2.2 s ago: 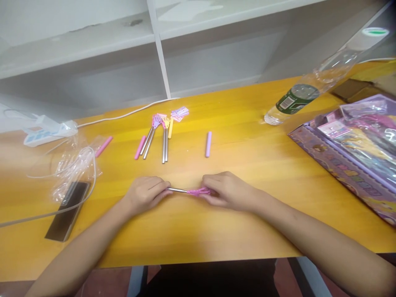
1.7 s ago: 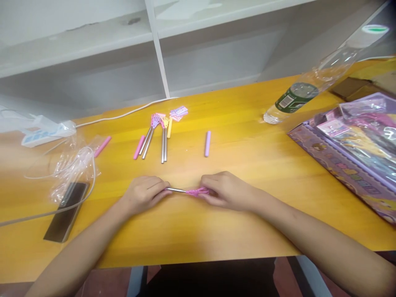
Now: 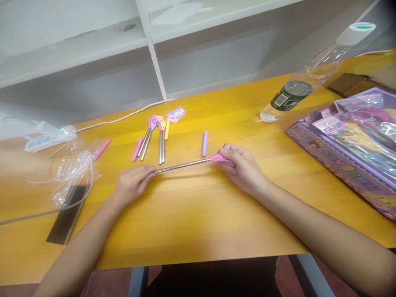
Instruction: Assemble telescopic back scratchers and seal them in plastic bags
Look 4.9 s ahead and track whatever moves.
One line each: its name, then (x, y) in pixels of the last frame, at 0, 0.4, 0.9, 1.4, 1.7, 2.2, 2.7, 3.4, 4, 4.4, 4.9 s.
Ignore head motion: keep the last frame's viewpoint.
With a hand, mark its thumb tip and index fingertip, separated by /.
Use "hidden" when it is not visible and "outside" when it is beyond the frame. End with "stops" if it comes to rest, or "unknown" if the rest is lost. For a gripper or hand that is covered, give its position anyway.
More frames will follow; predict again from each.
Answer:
pink telescopic back scratcher: (182, 166) (199, 150) (193, 156) (212, 143) (204, 145) (204, 146) (192, 156) (196, 159) (179, 184) (179, 189) (177, 184)
left hand: (153, 175)/(156, 172) (139, 167)/(142, 163) (145, 170)/(145, 167) (135, 166)/(137, 160) (135, 165)/(136, 162) (138, 168)/(141, 163) (147, 172)/(150, 169) (149, 177)/(153, 172) (168, 188)/(172, 184) (171, 192)/(173, 188) (169, 188)/(169, 186)
right hand: (219, 149)/(228, 158) (263, 124)/(280, 139) (250, 129)/(258, 144) (297, 107)/(314, 122) (284, 116)/(290, 123) (285, 119)/(284, 124) (240, 133)/(242, 144) (246, 134)/(247, 147) (201, 176)/(205, 176) (195, 187)/(198, 183) (198, 182)/(200, 182)

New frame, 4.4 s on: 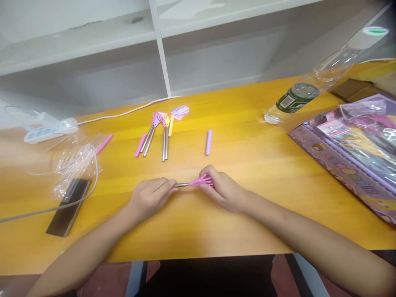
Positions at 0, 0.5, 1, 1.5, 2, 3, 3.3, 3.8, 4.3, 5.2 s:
pink telescopic back scratcher: (182, 186) (180, 181) (178, 177) (177, 179) (177, 179) (227, 195) (225, 197) (224, 197) stops
clear plastic bag: hidden hidden hidden (92, 148) (103, 148) (174, 168) (177, 165) (177, 149) (176, 141) (175, 153)
left hand: (173, 189)/(176, 185) (171, 185)/(171, 183) (153, 167)/(155, 168) (99, 157)/(89, 149) (113, 152)/(107, 143) (153, 140)/(164, 143) (156, 141)/(167, 146) (193, 185)/(194, 167) (186, 171)/(184, 171) (179, 162)/(175, 162)
right hand: (198, 184)/(201, 181) (202, 180)/(203, 180) (204, 179)/(208, 182) (203, 181)/(209, 184) (203, 181)/(207, 184) (204, 165)/(208, 168) (200, 177)/(203, 172) (196, 178)/(204, 167) (198, 178)/(203, 170) (200, 184)/(194, 176)

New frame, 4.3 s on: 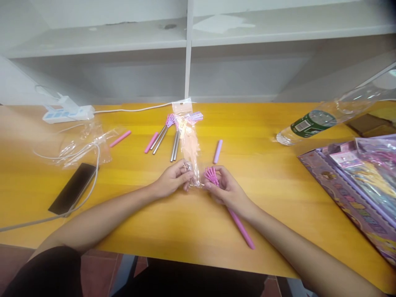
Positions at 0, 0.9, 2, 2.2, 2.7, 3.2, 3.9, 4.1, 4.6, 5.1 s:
pink telescopic back scratcher: (228, 206) (226, 208) (227, 205) (228, 204) (225, 207) (222, 205) (222, 202) (220, 203) (218, 203) (219, 190)
clear plastic bag: (189, 144) (185, 155) (177, 136) (165, 144) (171, 155) (162, 155) (171, 169) (172, 170) (165, 162) (170, 164)
left hand: (194, 174)/(191, 174) (189, 164)/(184, 163) (192, 174)/(183, 168) (194, 180)/(191, 170) (200, 195)/(199, 178) (199, 188)/(197, 174) (200, 187)/(196, 173) (200, 186)/(195, 175) (194, 174)/(188, 171) (196, 180)/(195, 166)
right hand: (205, 183)/(210, 176) (207, 189)/(201, 180) (208, 184)/(201, 178) (210, 179)/(206, 182) (201, 189)/(213, 187) (205, 187)/(214, 183) (206, 180)/(213, 179) (205, 184)/(209, 179) (206, 189)/(199, 194) (209, 184)/(202, 183)

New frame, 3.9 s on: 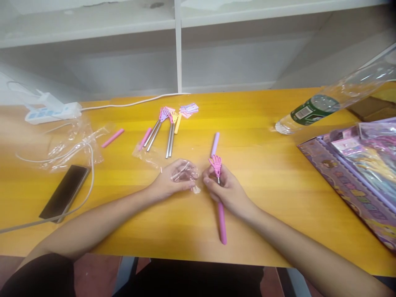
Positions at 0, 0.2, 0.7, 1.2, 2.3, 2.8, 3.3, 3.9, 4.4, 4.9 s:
pink telescopic back scratcher: (220, 199) (218, 200) (216, 200) (216, 186) (213, 186) (213, 186) (215, 183) (226, 185) (217, 192) (217, 191)
clear plastic bag: (166, 167) (167, 167) (158, 160) (164, 161) (173, 151) (173, 150) (168, 152) (180, 157) (187, 164) (189, 165)
left hand: (196, 184)/(193, 169) (197, 183)/(191, 171) (190, 171)/(183, 167) (192, 177)/(191, 162) (181, 160)/(184, 164) (187, 167)/(193, 171) (190, 173)/(189, 169) (197, 180)/(191, 183) (201, 197)/(203, 194) (201, 200)/(204, 199)
right hand: (203, 177)/(210, 174) (201, 181)/(206, 175) (202, 186)/(196, 192) (206, 180)/(198, 179) (206, 188)/(197, 187) (207, 188)/(195, 183) (208, 183)/(198, 182) (208, 184)/(210, 180) (203, 194)/(202, 188) (206, 189)/(206, 188)

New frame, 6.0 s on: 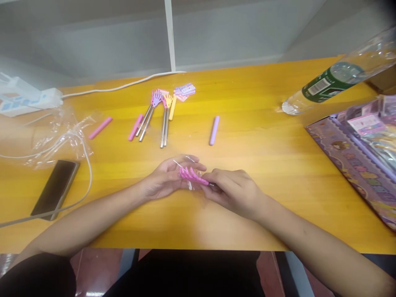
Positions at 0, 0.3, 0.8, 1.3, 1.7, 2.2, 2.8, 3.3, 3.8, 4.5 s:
pink telescopic back scratcher: (214, 186) (216, 184) (214, 184) (229, 173) (223, 177) (218, 178) (220, 178) (219, 181) stops
clear plastic bag: (176, 160) (175, 162) (170, 162) (158, 155) (154, 154) (153, 154) (157, 159) (158, 157) (154, 157) (154, 161)
left hand: (187, 173)/(197, 160) (189, 180)/(197, 159) (195, 190)/(197, 165) (186, 173)/(186, 151) (182, 166)/(178, 145) (185, 175)/(179, 149) (191, 183)/(191, 151) (190, 174)/(191, 154) (190, 173)/(187, 156) (193, 178)/(187, 166)
right hand: (204, 184)/(201, 181) (202, 183)/(203, 178) (206, 181)/(203, 179) (217, 172)/(216, 171) (212, 176)/(209, 177) (208, 178)/(205, 180) (208, 176)/(204, 176) (207, 179)/(203, 178) (207, 178)/(204, 178) (212, 184)/(206, 179)

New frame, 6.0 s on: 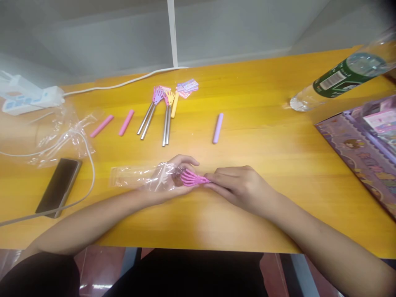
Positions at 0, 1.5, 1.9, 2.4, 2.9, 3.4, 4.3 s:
pink telescopic back scratcher: (216, 183) (225, 169) (224, 170) (231, 192) (223, 195) (220, 202) (229, 197)
clear plastic bag: (152, 177) (163, 150) (166, 151) (172, 158) (173, 160) (171, 163) (164, 172)
left hand: (202, 187)/(196, 167) (187, 159)/(183, 155) (190, 161)/(186, 159) (201, 174)/(196, 169) (202, 177)/(201, 170) (202, 179)/(204, 174) (199, 195)/(204, 172)
right hand: (209, 185)/(203, 181) (217, 171)/(213, 171) (217, 172)/(215, 171) (216, 186)/(213, 178) (211, 185)/(198, 184) (209, 192)/(199, 190) (213, 178)/(212, 182)

